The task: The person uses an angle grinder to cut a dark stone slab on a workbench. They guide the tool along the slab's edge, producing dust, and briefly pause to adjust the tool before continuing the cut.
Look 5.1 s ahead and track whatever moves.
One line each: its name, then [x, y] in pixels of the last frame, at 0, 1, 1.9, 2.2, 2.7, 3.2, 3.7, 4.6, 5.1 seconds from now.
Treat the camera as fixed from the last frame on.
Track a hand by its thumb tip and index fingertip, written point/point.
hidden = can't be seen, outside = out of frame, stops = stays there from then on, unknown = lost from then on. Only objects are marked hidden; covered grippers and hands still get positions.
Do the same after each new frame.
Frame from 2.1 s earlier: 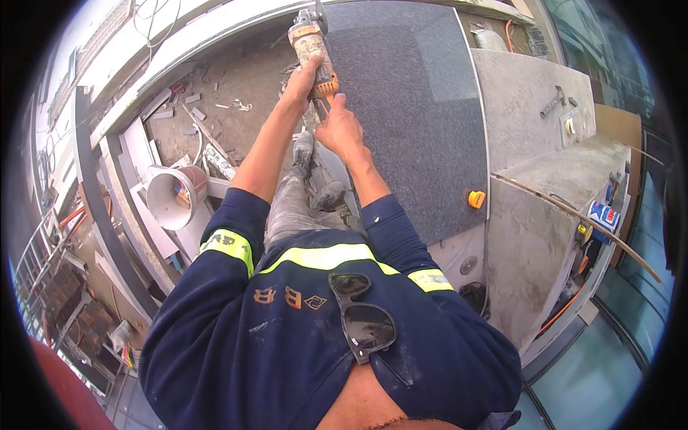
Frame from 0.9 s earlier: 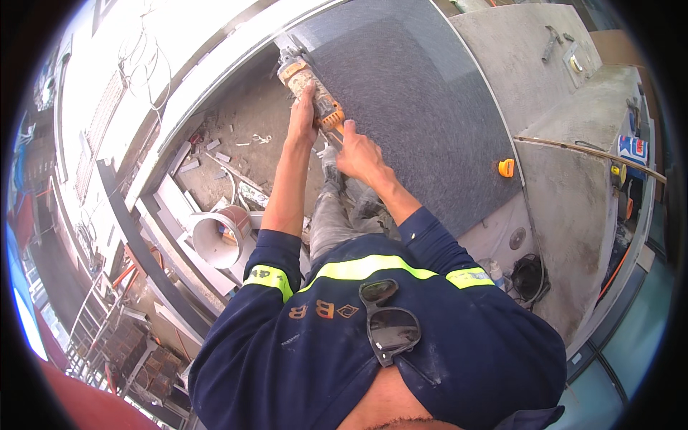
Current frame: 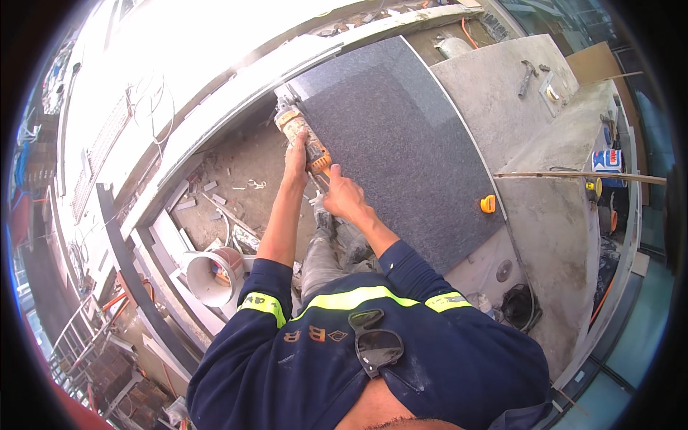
orange angle grinder: [303, 140] [308, 146] [310, 146] [301, 133] [311, 148] [304, 138] [307, 142] [306, 139] [314, 154]
left hand: [302, 130]/[310, 134] [308, 137]/[314, 140] [309, 137]/[315, 141] [302, 123]/[308, 129] [314, 146]/[322, 150] [306, 132]/[314, 135] [311, 138]/[319, 143] [309, 134]/[317, 140] [319, 150]/[324, 152]
right hand: [331, 195]/[336, 175] [336, 202]/[344, 180] [337, 202]/[345, 180] [328, 187]/[334, 165] [339, 206]/[347, 183] [331, 189]/[336, 170] [338, 197]/[342, 178] [333, 193]/[339, 173] [344, 211]/[350, 188]

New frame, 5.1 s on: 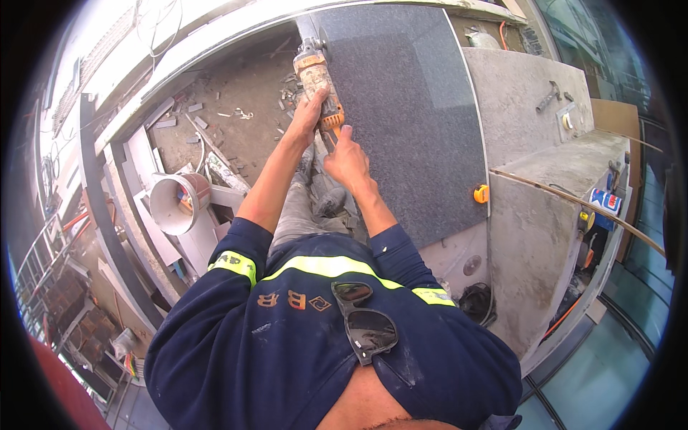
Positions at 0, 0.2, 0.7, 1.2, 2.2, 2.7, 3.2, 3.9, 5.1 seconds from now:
orange angle grinder: [319, 89] [317, 85] [315, 79] [315, 76] [316, 73] [322, 91] [317, 78] [317, 76] [321, 93]
left hand: [325, 87]/[330, 91] [322, 82]/[328, 88] [319, 69]/[325, 77] [319, 68]/[324, 76] [320, 66]/[325, 73] [330, 94]/[336, 100] [325, 82]/[331, 87] [323, 78]/[329, 84] [328, 94]/[333, 99]
right hand: [333, 156]/[346, 135] [331, 150]/[344, 129] [327, 143]/[342, 122] [328, 141]/[341, 121] [324, 136]/[342, 114] [334, 157]/[349, 133] [325, 143]/[342, 122] [327, 140]/[342, 120] [334, 160]/[348, 139]

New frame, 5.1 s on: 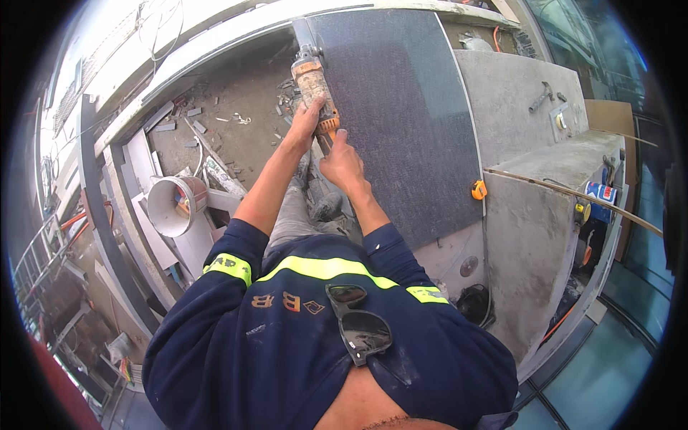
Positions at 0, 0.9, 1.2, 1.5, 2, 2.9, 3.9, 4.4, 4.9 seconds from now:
right hand: [328, 159]/[342, 138] [330, 155]/[341, 135] [325, 144]/[338, 124] [329, 163]/[343, 142] [330, 157]/[342, 137] [334, 167]/[346, 146] [334, 171]/[347, 148] [329, 149]/[341, 128] [336, 170]/[348, 148]

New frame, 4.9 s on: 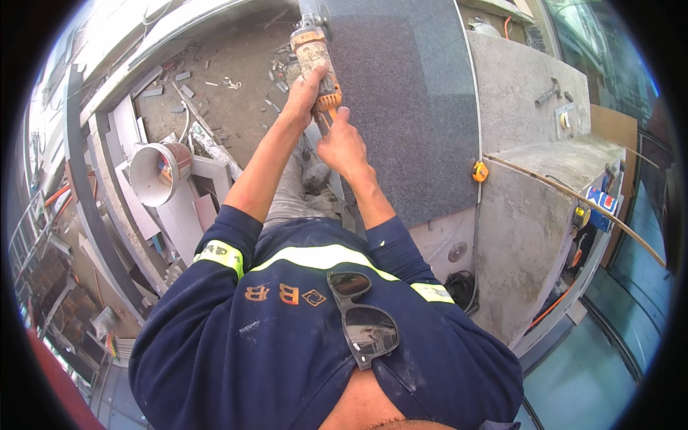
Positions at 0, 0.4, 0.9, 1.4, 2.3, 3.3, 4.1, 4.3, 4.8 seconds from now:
orange angle grinder: [317, 67] [313, 52] [315, 62] [317, 71] [313, 58] [314, 63] [318, 72] [316, 61] [318, 74]
left hand: [323, 65]/[328, 74] [319, 49]/[321, 59] [320, 59]/[325, 68] [324, 70]/[327, 76] [320, 53]/[323, 61] [320, 59]/[322, 67] [324, 77]/[331, 82] [321, 64]/[328, 71] [323, 74]/[329, 83]
right hand: [329, 141]/[344, 118] [322, 120]/[338, 99] [325, 132]/[340, 110] [327, 144]/[340, 123] [322, 125]/[335, 106] [324, 132]/[339, 110] [330, 146]/[342, 124] [327, 130]/[339, 108] [327, 143]/[340, 120]

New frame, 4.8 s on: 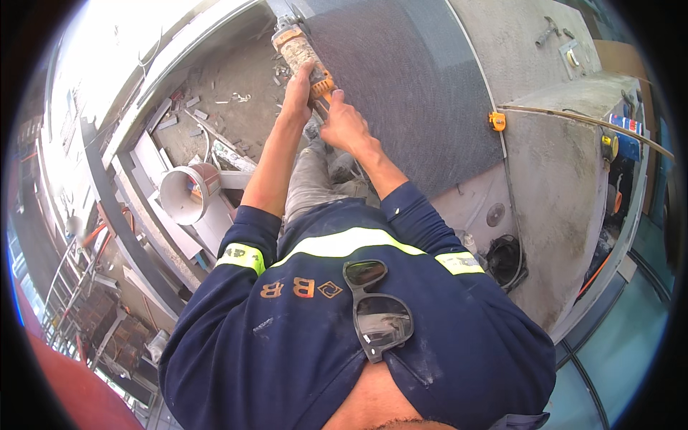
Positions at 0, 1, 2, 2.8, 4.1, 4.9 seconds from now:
orange angle grinder: [305, 62] [305, 63] [310, 67] [303, 56] [313, 74] [307, 67]
left hand: [310, 61]/[320, 68] [309, 64]/[319, 69] [312, 57]/[319, 63] [305, 46]/[311, 53] [315, 64]/[320, 70] [310, 58]/[314, 65]
right hand: [330, 124]/[339, 100] [331, 127]/[341, 99] [337, 131]/[346, 109] [329, 116]/[338, 95] [339, 141]/[351, 116] [335, 133]/[343, 112]

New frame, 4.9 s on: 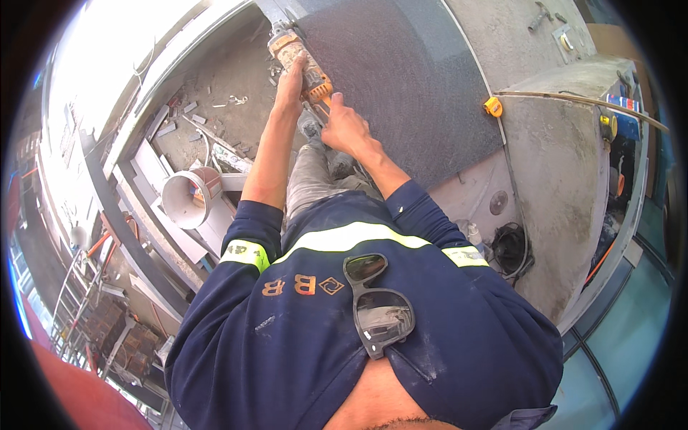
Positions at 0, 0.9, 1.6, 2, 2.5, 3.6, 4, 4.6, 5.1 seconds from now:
orange angle grinder: [300, 64] [303, 72] [296, 58] [305, 74] [306, 75] [306, 72] [299, 60] [302, 68] [310, 80]
left hand: [302, 55]/[307, 62] [308, 66]/[314, 71] [302, 53]/[308, 59] [309, 70]/[315, 73] [311, 69]/[319, 73] [310, 66]/[316, 70] [304, 53]/[309, 59] [312, 70]/[312, 71] [319, 86]/[320, 87]
right hand: [331, 127]/[338, 106] [334, 131]/[339, 112] [326, 113]/[331, 95] [335, 138]/[342, 115] [338, 138]/[345, 115] [337, 137]/[348, 107] [329, 118]/[336, 93] [332, 128]/[338, 102] [340, 146]/[348, 119]

